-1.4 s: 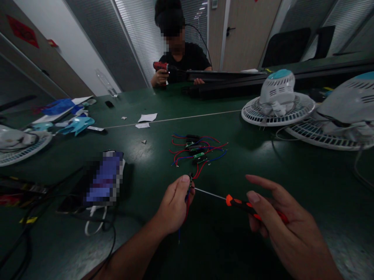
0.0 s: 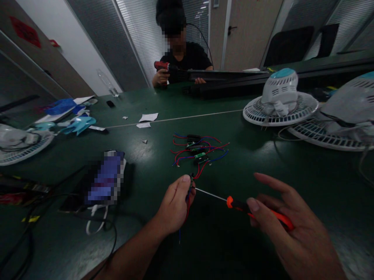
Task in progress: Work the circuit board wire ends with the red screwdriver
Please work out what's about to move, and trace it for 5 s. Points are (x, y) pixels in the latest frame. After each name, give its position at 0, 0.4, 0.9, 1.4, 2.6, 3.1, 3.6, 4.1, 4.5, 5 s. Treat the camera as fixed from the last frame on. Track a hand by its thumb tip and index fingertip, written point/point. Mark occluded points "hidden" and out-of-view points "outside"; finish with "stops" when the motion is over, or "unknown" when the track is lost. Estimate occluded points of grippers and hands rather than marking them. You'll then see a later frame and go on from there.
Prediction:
right hand: (251, 197)/(251, 177) (261, 192)/(244, 185) (252, 199)/(247, 181) (254, 195)/(248, 183) (258, 190)/(241, 183) (251, 196)/(247, 179) (260, 191)/(243, 181) (248, 195)/(248, 178) (261, 189)/(243, 183) (252, 195)/(247, 180)

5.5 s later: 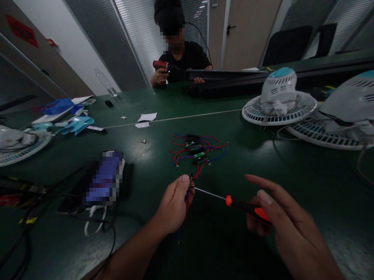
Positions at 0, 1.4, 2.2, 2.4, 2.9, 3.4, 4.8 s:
right hand: (258, 190)/(245, 180) (249, 196)/(246, 180) (251, 194)/(242, 179) (250, 196)/(246, 178) (256, 192)/(244, 178) (250, 196)/(247, 179) (249, 194)/(243, 180)

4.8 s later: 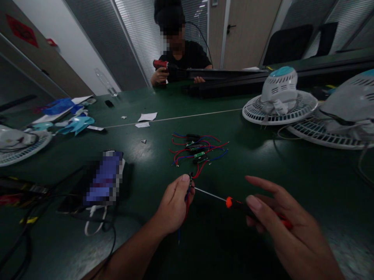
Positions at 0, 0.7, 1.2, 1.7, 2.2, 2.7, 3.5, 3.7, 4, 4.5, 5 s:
right hand: (250, 194)/(244, 179) (249, 196)/(248, 178) (259, 189)/(244, 180) (249, 194)/(246, 180) (253, 197)/(246, 180) (252, 196)/(247, 180) (257, 189)/(244, 180) (250, 193)/(244, 178) (250, 195)/(245, 180) (262, 189)/(245, 181) (250, 196)/(244, 181)

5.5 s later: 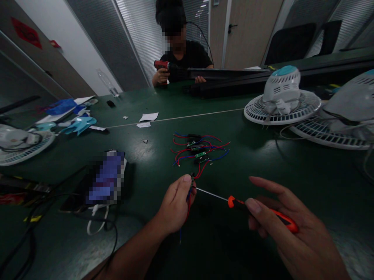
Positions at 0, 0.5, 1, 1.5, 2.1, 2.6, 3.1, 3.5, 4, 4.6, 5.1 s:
right hand: (252, 200)/(248, 182) (257, 197)/(246, 183) (256, 199)/(250, 182) (259, 197)/(245, 181) (254, 200)/(247, 182) (249, 202)/(245, 183) (259, 197)/(244, 185) (251, 203)/(247, 182) (272, 193)/(247, 184) (254, 201)/(248, 183) (251, 202)/(245, 188)

